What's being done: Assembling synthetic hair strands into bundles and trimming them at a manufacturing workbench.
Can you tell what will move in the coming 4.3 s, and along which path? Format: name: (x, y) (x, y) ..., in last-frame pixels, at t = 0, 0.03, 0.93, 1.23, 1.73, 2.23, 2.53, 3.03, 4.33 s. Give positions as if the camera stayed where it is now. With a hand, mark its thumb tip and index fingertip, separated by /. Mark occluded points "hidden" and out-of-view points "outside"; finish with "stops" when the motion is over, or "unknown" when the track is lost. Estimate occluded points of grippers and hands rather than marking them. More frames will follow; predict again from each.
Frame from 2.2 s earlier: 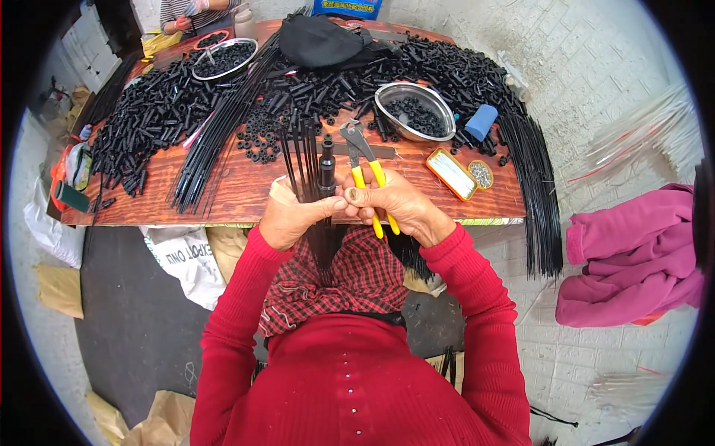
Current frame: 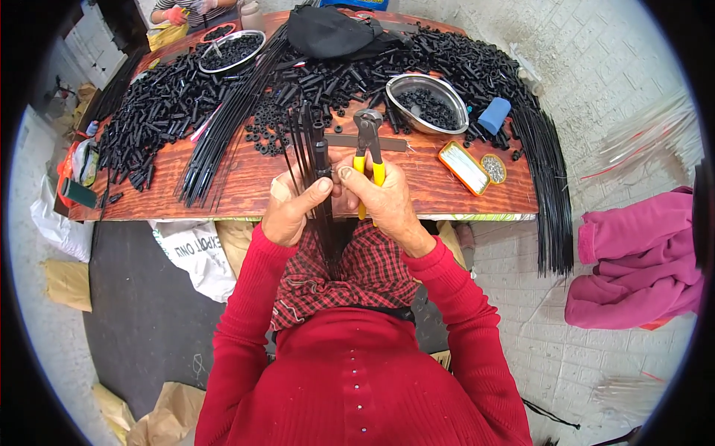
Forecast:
yellow-handled cutting pliers: (370, 165) (370, 165) (371, 166) (359, 170) (374, 177) (375, 196) (377, 196) (379, 192) (373, 185)
right hand: (344, 171)/(340, 170) (344, 171)/(340, 170) (344, 173)/(342, 171) (344, 172)/(347, 165) (368, 178)/(355, 185) (374, 205)/(374, 212) (374, 205)/(376, 211) (388, 200)/(397, 192) (369, 192)/(383, 195)

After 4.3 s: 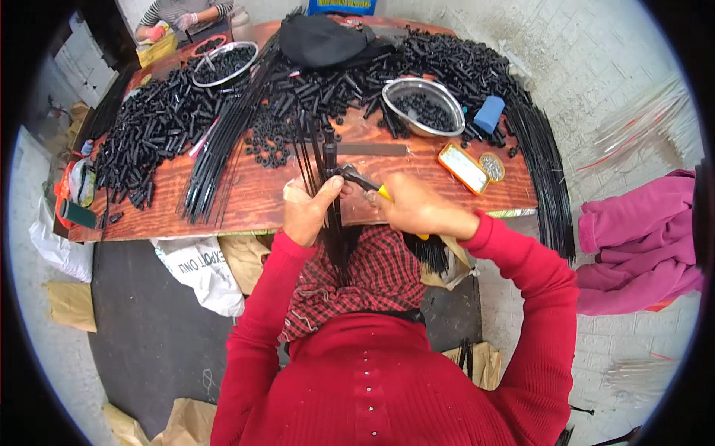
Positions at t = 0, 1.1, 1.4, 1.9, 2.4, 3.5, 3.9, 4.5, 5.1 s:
bundle of thin black rods: (331, 204) (327, 211) (324, 211) (312, 208) (304, 207) (281, 173) (242, 170) (185, 210) (283, 225)
yellow-handled cutting pliers: (382, 193) (383, 186) (376, 189) (371, 200) (382, 182) (402, 183) stops
left hand: (340, 180)/(341, 167) (335, 190)/(338, 179) (333, 190)/(335, 173) (306, 187)/(318, 159) (305, 188)/(315, 171) (272, 145)/(292, 135) (234, 143)/(254, 135) (117, 182)/(132, 161) (163, 217)/(172, 212)
right hand: (376, 199)/(390, 201) (383, 202)/(399, 189) (390, 196)/(393, 190) (356, 205)/(369, 220) (376, 193)/(381, 184) (323, 265)/(321, 253) (333, 293)/(335, 288) (361, 290)/(361, 283) (345, 248)/(335, 200)

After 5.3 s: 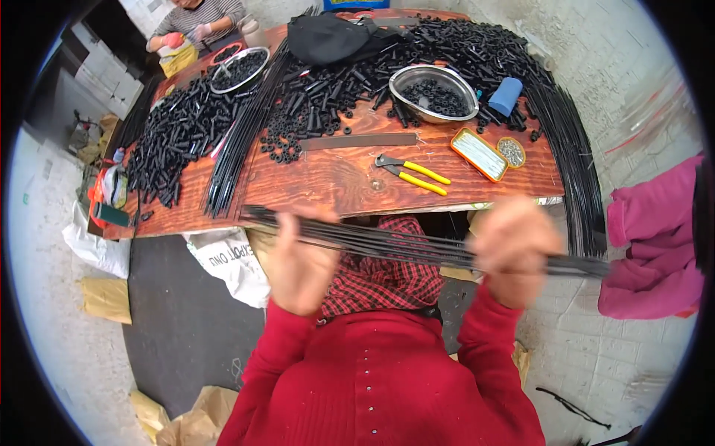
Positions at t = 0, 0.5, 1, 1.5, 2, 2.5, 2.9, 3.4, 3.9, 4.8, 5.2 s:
bundle of thin black rods: (413, 246) (405, 235) (370, 211) (354, 196) (323, 210) (284, 202) (288, 197) (296, 200) (299, 207) (301, 211) (309, 225)
small black plastic tube piece: hidden hidden hidden hidden hidden hidden hidden hidden (267, 131) (253, 153) hidden
left hand: (281, 215)/(297, 214) (376, 255)/(389, 254) (349, 260)/(362, 271) (352, 197)/(337, 164) (332, 217)/(321, 191) (296, 211)/(281, 189) (301, 210)/(285, 184) (307, 212)/(293, 186) (309, 215)/(292, 189) (308, 218)/(293, 193) (323, 236)/(306, 202)
right hand: (481, 259)/(472, 264) (387, 216)/(398, 230) (350, 203)/(365, 220) (342, 208)/(349, 200) (329, 195)/(319, 185) (283, 146)/(278, 141) (307, 95)/(304, 91) (350, 124)/(349, 123) (340, 147)/(337, 132) (334, 132)/(335, 132) (271, 189)/(266, 182)

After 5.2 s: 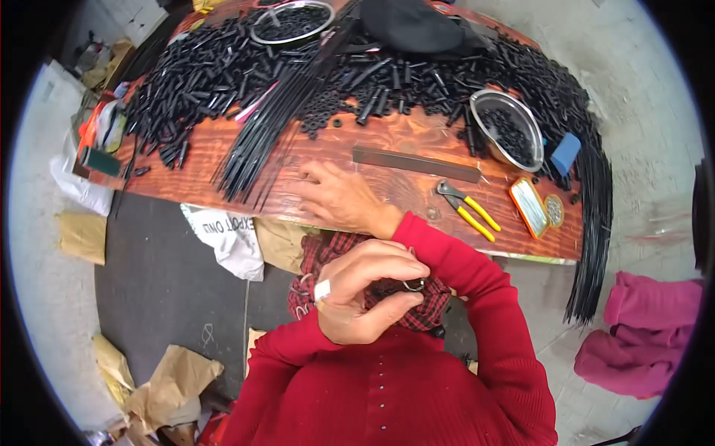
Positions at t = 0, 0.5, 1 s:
bundle of thin black rods: (400, 288) (374, 268) (386, 260)
left hand: (407, 297)/(411, 268) (379, 279)/(376, 250) (377, 236)/(369, 191)
right hand: (312, 191)/(308, 182) (383, 123)/(383, 110) (511, 144)/(505, 138)

